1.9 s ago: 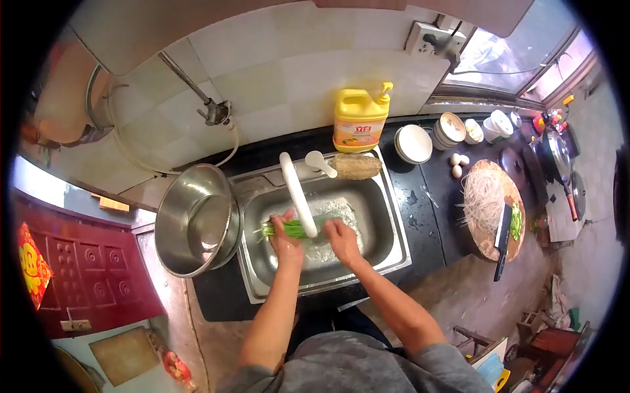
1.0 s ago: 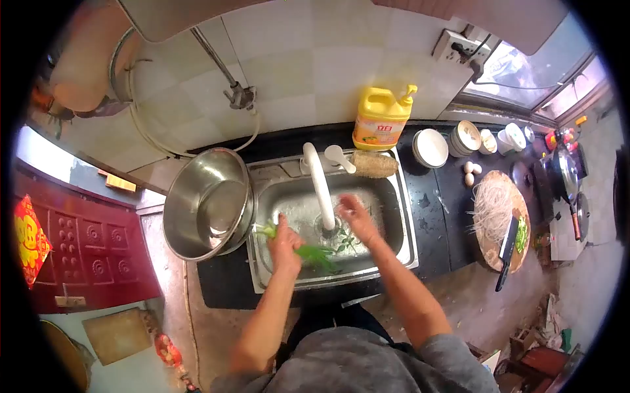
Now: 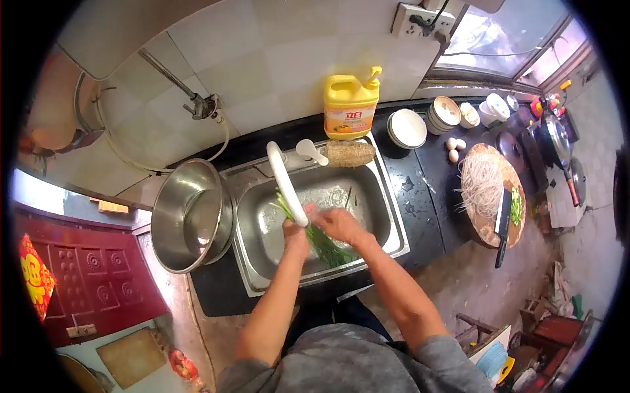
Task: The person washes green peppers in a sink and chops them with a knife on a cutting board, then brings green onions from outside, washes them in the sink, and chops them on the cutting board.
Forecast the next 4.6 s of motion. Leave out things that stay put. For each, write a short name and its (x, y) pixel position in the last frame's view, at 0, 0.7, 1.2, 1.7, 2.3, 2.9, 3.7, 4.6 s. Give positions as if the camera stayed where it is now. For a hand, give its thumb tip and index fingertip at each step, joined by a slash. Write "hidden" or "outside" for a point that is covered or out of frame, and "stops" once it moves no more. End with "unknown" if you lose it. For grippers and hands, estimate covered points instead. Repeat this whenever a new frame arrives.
bunch of green onions: (315, 236) (281, 231) (283, 237) (289, 240) (307, 227) (301, 226) (267, 225) (289, 239)
left hand: (308, 211)/(311, 206) (261, 211)/(274, 229) (273, 226)/(274, 224) (281, 226)/(283, 226) (308, 212)/(310, 211) (305, 216)/(304, 214) (269, 214)/(282, 226) (291, 243)/(286, 248)
right hand: (314, 222)/(320, 216) (344, 224)/(344, 222) (338, 216)/(343, 215) (335, 223)/(340, 220) (342, 217)/(341, 211) (289, 204)/(292, 198) (302, 246)/(298, 234) (352, 200)/(354, 201)

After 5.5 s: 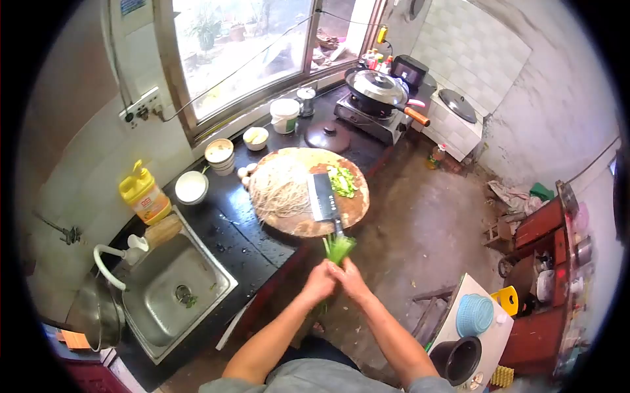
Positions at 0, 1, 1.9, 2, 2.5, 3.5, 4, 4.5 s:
bunch of green onions: (337, 257) (390, 188) (361, 175) (361, 176) (367, 177) (367, 179) (366, 179) (360, 177)
cleaver with black handle: (326, 202) (342, 184) (344, 180) (347, 178) (352, 182) (352, 182) (352, 177) (348, 181)
left hand: (339, 270)/(337, 266) (347, 211)/(340, 198) (354, 193)/(344, 184) (357, 194)/(347, 186) (359, 201)/(351, 198) (357, 201)/(350, 200) stops
right hand: (332, 261)/(329, 259) (379, 189)/(382, 187) (356, 188)/(356, 170) (358, 189)/(357, 175) (359, 187)/(361, 181) (359, 188)/(357, 183) (361, 190)/(359, 183) (364, 188)/(363, 182)

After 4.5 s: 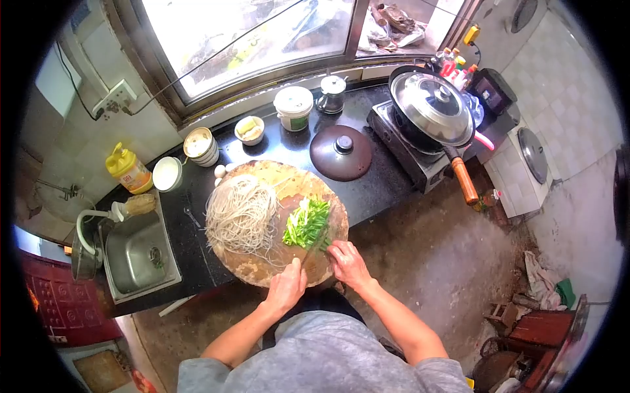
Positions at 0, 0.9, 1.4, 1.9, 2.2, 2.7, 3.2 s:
bunch of green onions: (329, 245) (322, 240) (321, 238) (319, 232) stops
cleaver with black handle: (315, 242) (322, 250) (321, 244) (319, 245) (323, 250) (325, 256) (314, 252)
left hand: (304, 272)/(298, 268) (304, 286)/(297, 283) (306, 282)/(300, 277) (305, 280)/(299, 277) (305, 285)/(300, 282) (305, 291)/(299, 288) (298, 288)/(291, 286)
right hand: (331, 257)/(332, 252) (331, 259)/(332, 255) (336, 261)/(333, 255) (336, 260)/(332, 255) (337, 259)/(337, 256) (349, 251)/(353, 243) (335, 257)/(339, 251)

